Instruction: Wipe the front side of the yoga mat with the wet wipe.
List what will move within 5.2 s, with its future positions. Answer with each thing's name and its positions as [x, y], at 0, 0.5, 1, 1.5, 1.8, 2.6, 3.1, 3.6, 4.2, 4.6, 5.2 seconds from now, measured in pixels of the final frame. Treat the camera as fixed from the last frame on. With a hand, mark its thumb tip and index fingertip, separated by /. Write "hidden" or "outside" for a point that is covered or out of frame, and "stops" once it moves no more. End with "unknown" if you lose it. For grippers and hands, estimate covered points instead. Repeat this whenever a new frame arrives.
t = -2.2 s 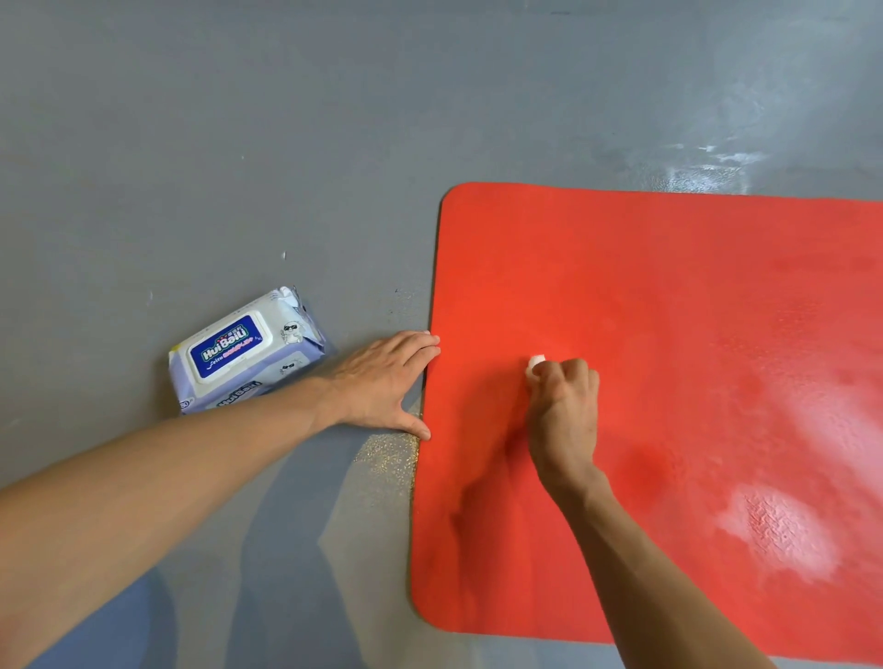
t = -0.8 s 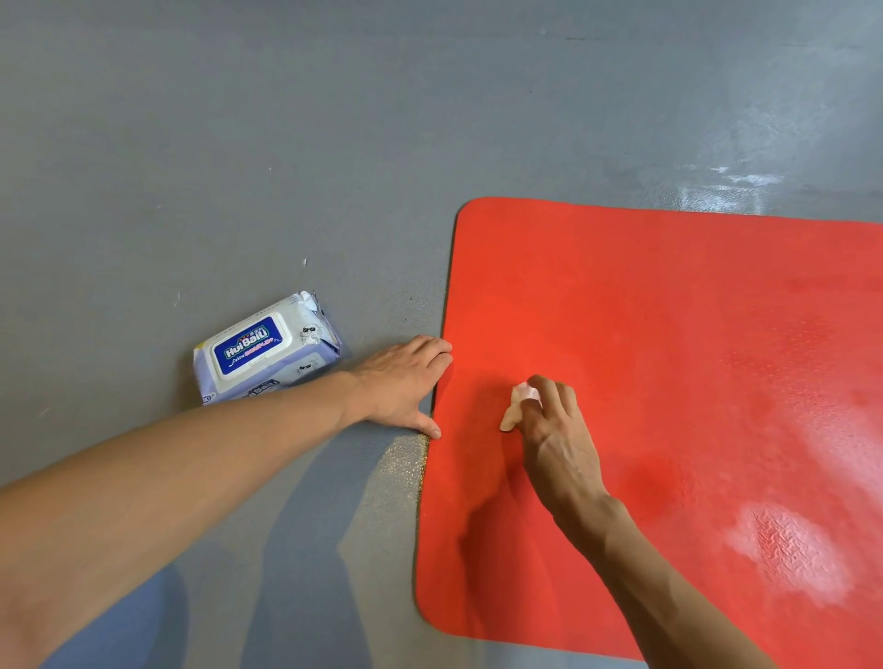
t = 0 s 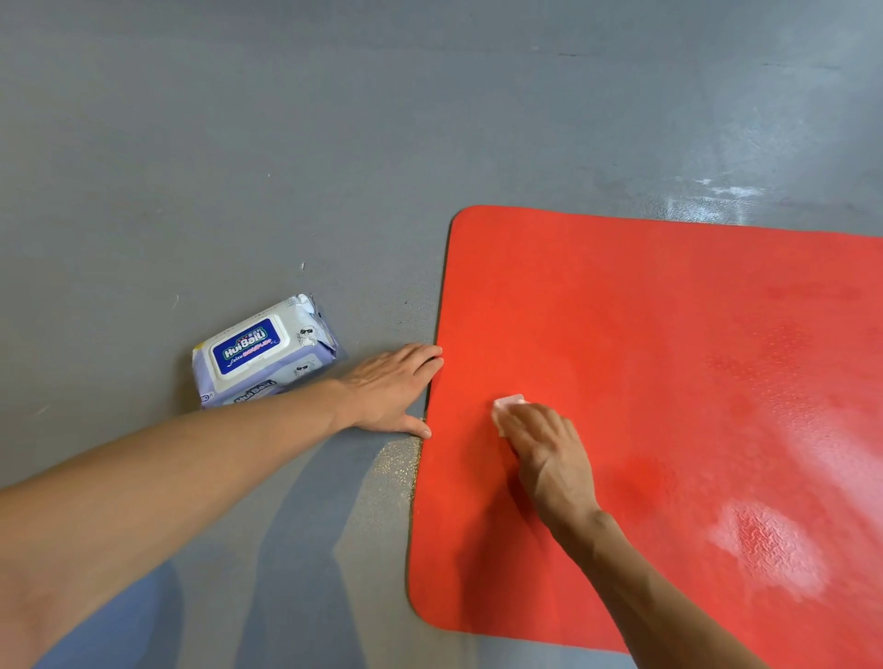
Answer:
white wet wipe: [506, 408] [470, 418] [437, 409] [439, 397] [430, 386] [439, 375] [473, 345] [467, 359] [454, 349] [484, 314] [453, 318]
left hand: [435, 431]/[441, 349] [429, 441]/[427, 359] [427, 441]/[427, 361] [420, 447]/[418, 362] [421, 450]/[418, 362] [423, 450]/[417, 362] [430, 448]/[431, 352] [435, 437]/[425, 343] [443, 394]/[430, 342] [439, 375]/[428, 341] [417, 366]/[429, 338]
right hand: [520, 437]/[501, 411] [482, 435]/[475, 419] [433, 437]/[429, 429] [435, 432]/[427, 425] [444, 399]/[432, 382] [456, 383]/[447, 383] [488, 374]/[484, 358] [491, 375]/[473, 370] [473, 363]/[454, 359] [496, 320]/[485, 317] [462, 332]/[451, 328]

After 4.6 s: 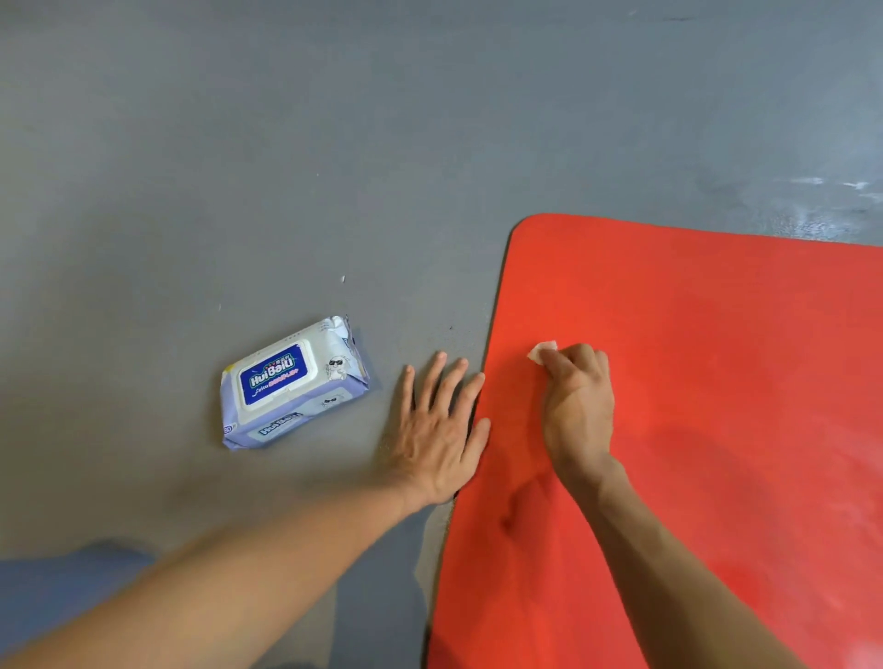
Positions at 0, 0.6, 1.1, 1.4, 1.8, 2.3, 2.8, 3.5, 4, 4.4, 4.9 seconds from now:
white wet wipe: [542, 352] [504, 353] [481, 405] [485, 433] [613, 356] [584, 353] [520, 428] [501, 369] [509, 332] [498, 351] [525, 321]
left hand: [483, 419]/[474, 375] [459, 406]/[475, 372] [449, 413]/[466, 383] [451, 414]/[466, 384] [485, 389]/[482, 354] [487, 370]/[489, 333] [482, 381]/[484, 344] [484, 357]/[486, 324] [482, 353]/[479, 326] [470, 360]/[482, 327] [477, 354]/[483, 327]
right hand: [557, 362]/[544, 355] [514, 371]/[502, 365] [492, 419]/[479, 416] [493, 447]/[483, 447] [610, 380]/[602, 364] [604, 381]/[582, 352] [538, 442]/[517, 420] [507, 390]/[498, 380] [523, 345]/[507, 330] [508, 346]/[499, 358] [548, 323]/[521, 322]

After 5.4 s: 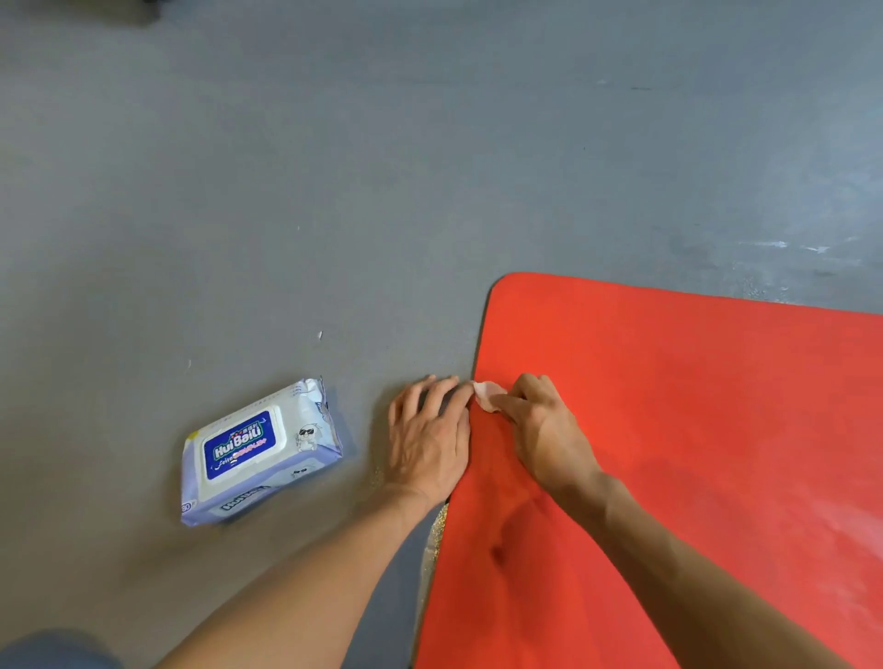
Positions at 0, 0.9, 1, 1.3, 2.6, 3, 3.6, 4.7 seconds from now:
white wet wipe: [487, 395] [469, 355] [488, 349] [506, 327] [519, 316] [582, 291] [467, 325] [470, 353]
left hand: [458, 408]/[464, 386] [463, 395]/[459, 368] [464, 396]/[462, 365] [464, 397]/[467, 364] [475, 403]/[467, 365] stops
right hand: [503, 396]/[490, 396] [483, 383]/[463, 364] [507, 361]/[493, 359] [527, 345]/[512, 332] [529, 328]/[522, 322] [591, 324]/[580, 308] [489, 337]/[470, 329] [506, 364]/[474, 356]

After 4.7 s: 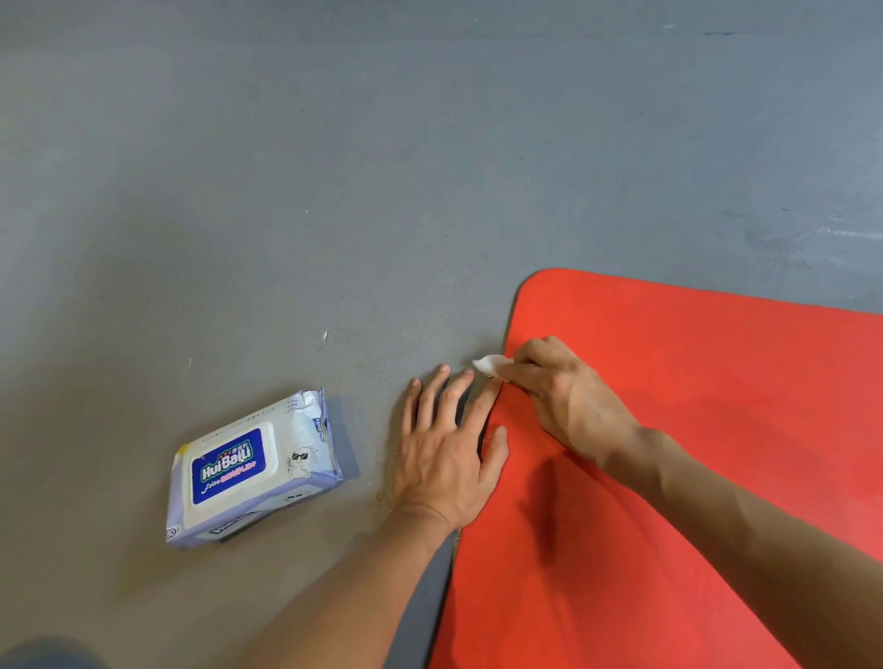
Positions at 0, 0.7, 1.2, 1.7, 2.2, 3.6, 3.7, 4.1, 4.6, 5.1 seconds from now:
white wet wipe: [491, 366] [526, 319] [600, 346] [627, 289] [734, 274] [682, 330] [793, 316] [685, 381] [660, 443] [659, 443]
left hand: [496, 424]/[489, 380] [494, 429]/[478, 379] [496, 418]/[477, 382] [564, 404]/[559, 354] [565, 402]/[558, 353] [565, 402]/[556, 352] [566, 402]/[556, 352] [568, 403]/[556, 354] [584, 414]/[582, 374] [602, 453]/[601, 403]
right hand: [533, 381]/[495, 370] [552, 329]/[530, 324] [632, 375]/[603, 351] [644, 309]/[623, 283] [725, 299]/[716, 300] [685, 350]/[685, 359] [793, 346]/[781, 348] [705, 403]/[687, 389] [687, 472]/[661, 448] [680, 470]/[645, 431]

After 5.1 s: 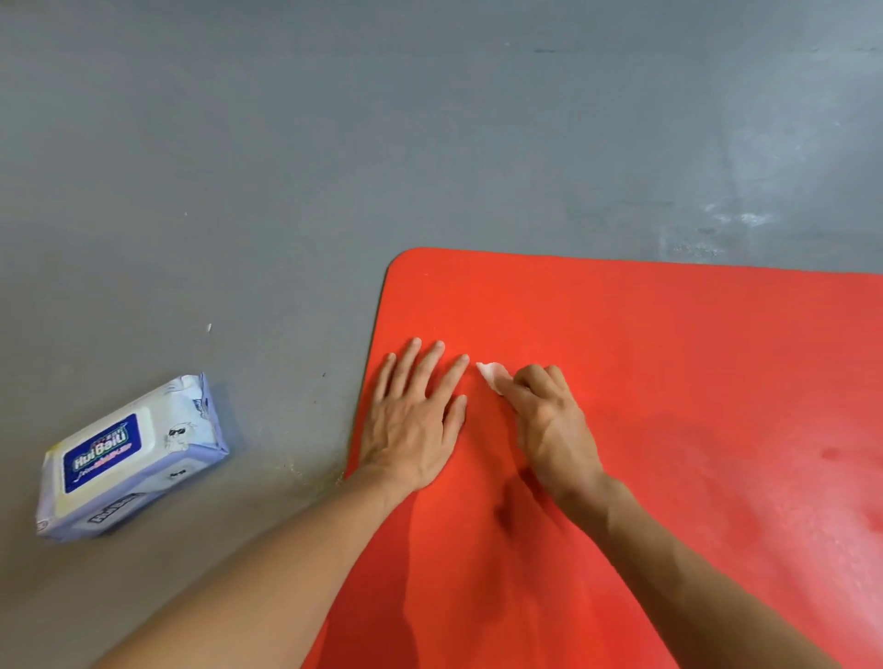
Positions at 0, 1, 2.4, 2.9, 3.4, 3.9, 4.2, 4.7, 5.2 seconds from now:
white wet wipe: [494, 375] [463, 435] [464, 502] [451, 547] [475, 570] [468, 591] [538, 544] [462, 590] [551, 568]
left hand: [459, 394]/[458, 355] [453, 545]/[462, 405] [437, 530]/[432, 471] [425, 544]/[423, 490] [427, 552]/[440, 498] [428, 564]/[438, 501] [430, 565]/[439, 499] [432, 582]/[438, 524] [440, 628]/[445, 555]
right hand: [509, 394]/[484, 367] [474, 480]/[460, 432] [488, 530]/[473, 497] [481, 579]/[452, 536] [497, 598]/[473, 565] [478, 609]/[472, 604] [556, 562]/[545, 552] [485, 619]/[473, 593] [568, 602]/[555, 587]

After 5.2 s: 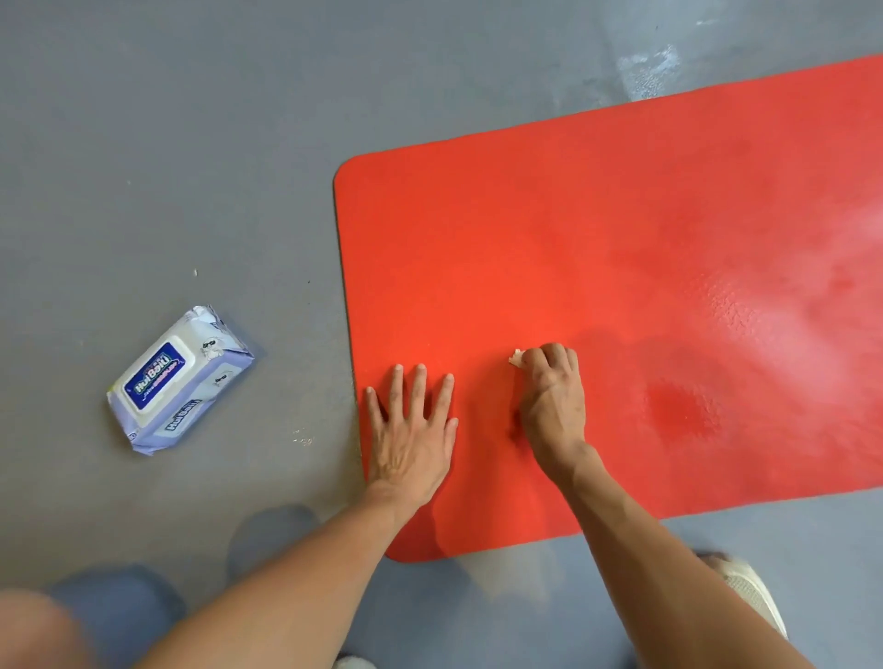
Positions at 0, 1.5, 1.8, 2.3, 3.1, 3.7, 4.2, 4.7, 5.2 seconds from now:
white wet wipe: [517, 359] [510, 301] [458, 448] [439, 460] [443, 405] [419, 498] [487, 507] [574, 484] [562, 443]
left hand: [451, 420]/[443, 379] [477, 487]/[420, 417] [472, 520]/[419, 414] [476, 515]/[411, 416] [446, 541]/[389, 446] [376, 539]/[366, 491] [392, 528]/[386, 491] [454, 502]/[450, 464] [470, 445]/[462, 408]
right hand: [533, 375]/[523, 370] [542, 316]/[513, 310] [489, 460]/[460, 455] [463, 473]/[437, 463] [469, 423]/[442, 411] [442, 526]/[414, 503] [527, 545]/[485, 514] [607, 531]/[578, 490] [580, 475]/[559, 446]

